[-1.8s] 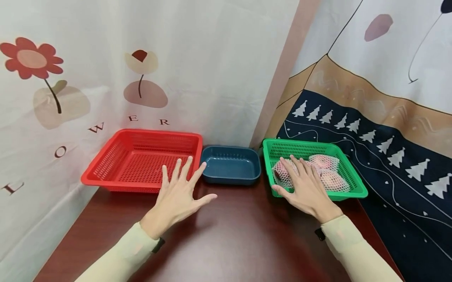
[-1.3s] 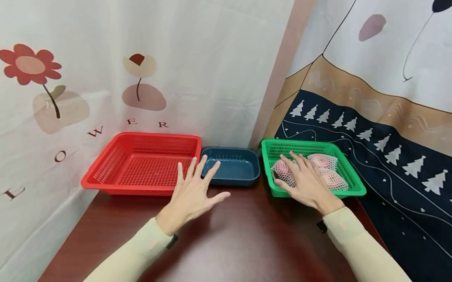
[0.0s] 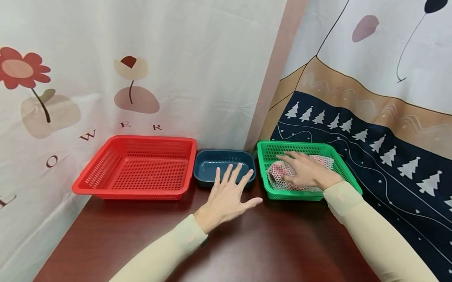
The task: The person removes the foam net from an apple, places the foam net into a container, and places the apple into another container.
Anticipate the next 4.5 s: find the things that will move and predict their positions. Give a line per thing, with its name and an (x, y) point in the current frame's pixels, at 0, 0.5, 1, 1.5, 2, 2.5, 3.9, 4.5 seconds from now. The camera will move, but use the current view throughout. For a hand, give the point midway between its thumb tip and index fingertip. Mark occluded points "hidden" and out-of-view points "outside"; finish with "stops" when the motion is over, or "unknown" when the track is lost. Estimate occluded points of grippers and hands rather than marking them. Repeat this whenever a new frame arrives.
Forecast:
red apple: (280, 172) (280, 172) (280, 172) (280, 172) (275, 174) (276, 174) (274, 159) (277, 157)
white foam net: (278, 175) (278, 175) (278, 175) (278, 175) (273, 176) (273, 176) (272, 161) (274, 159)
left hand: (251, 185) (262, 184) (268, 182) stops
right hand: (274, 166) (274, 170) (269, 170) (268, 174) (268, 174) (268, 173) (267, 159) (269, 157)

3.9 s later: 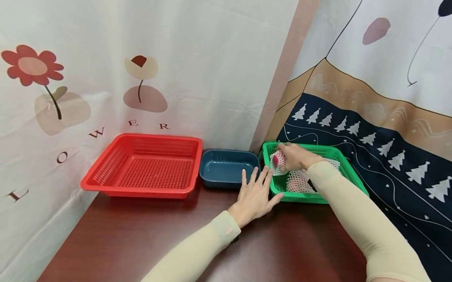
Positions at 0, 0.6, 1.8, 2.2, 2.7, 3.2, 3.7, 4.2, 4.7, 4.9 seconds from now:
red apple: (280, 160) (283, 158) (287, 159) (284, 161) (279, 165) (272, 171) (262, 179) (251, 190) (245, 199) (241, 202)
white foam net: (278, 162) (281, 161) (284, 161) (282, 164) (276, 167) (267, 173) (258, 181) (246, 191) (241, 201) (237, 204)
right hand: (272, 160) (275, 158) (279, 159) (277, 161) (271, 164) (262, 171) (252, 178) (242, 189) (236, 199) (233, 203)

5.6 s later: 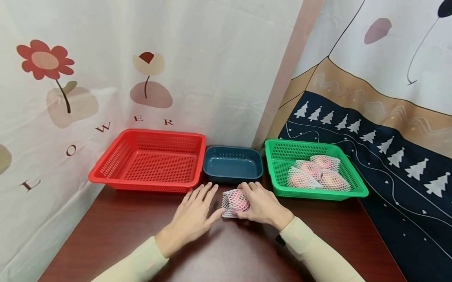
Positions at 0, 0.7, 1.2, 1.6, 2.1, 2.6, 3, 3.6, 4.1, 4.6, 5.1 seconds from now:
red apple: (239, 201) (240, 201) (240, 202) (241, 202) (242, 200) (240, 200) (237, 200) (233, 201) (229, 202) (227, 202) (224, 199)
left hand: (213, 198) (214, 200) (216, 202) (216, 202) (217, 201) (219, 199) (220, 199) (225, 201) (228, 202) (227, 200) (224, 198)

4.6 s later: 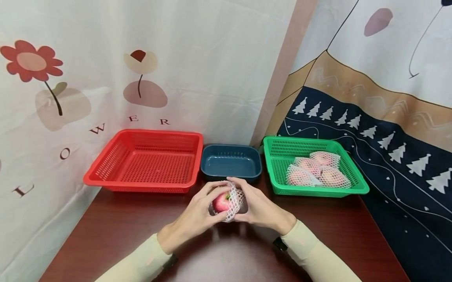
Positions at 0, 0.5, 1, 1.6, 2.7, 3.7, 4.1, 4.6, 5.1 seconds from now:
red apple: (225, 203) (222, 200) (217, 200) (217, 198) (212, 194) (209, 190) (208, 187) (203, 182) (197, 177)
white foam net: (235, 201) (232, 199) (232, 197) (237, 201) (240, 196) (233, 166) (232, 159) stops
left hand: (224, 201) (222, 199) (216, 198) (218, 198) (214, 198) (212, 195) (210, 192) (207, 185) (201, 179)
right hand: (222, 199) (230, 195) (234, 192) (229, 199) (240, 189) (235, 159) (231, 153) (230, 152) (229, 156)

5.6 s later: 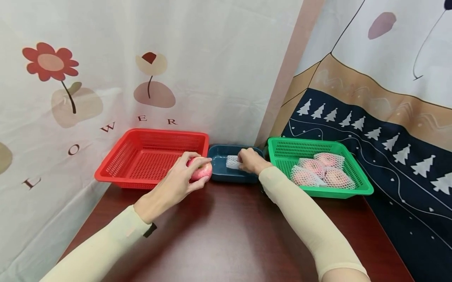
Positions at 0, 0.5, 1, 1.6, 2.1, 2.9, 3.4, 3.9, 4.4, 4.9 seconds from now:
red apple: (201, 170) (197, 165) (196, 161) (191, 155) (189, 152) (189, 147) (190, 146) (190, 144) (193, 146) (193, 148)
left hand: (203, 171) (200, 166) (196, 159) (192, 156) (190, 153) (190, 150) (191, 147) stops
right hand: (232, 165) (231, 171) (231, 171) (232, 168) (233, 166) (239, 168) (247, 167) (255, 166) (267, 165) (276, 166)

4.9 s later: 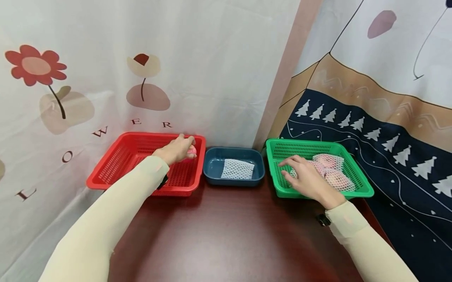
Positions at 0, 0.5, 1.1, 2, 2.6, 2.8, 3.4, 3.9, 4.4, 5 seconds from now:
left hand: (189, 151) (189, 154) (188, 154) (186, 151) (187, 160) (190, 163) (212, 171) (226, 178) (238, 183) (251, 186)
right hand: (275, 169) (281, 171) (289, 168) (292, 170) (292, 175) (291, 175) (288, 179) (288, 182) stops

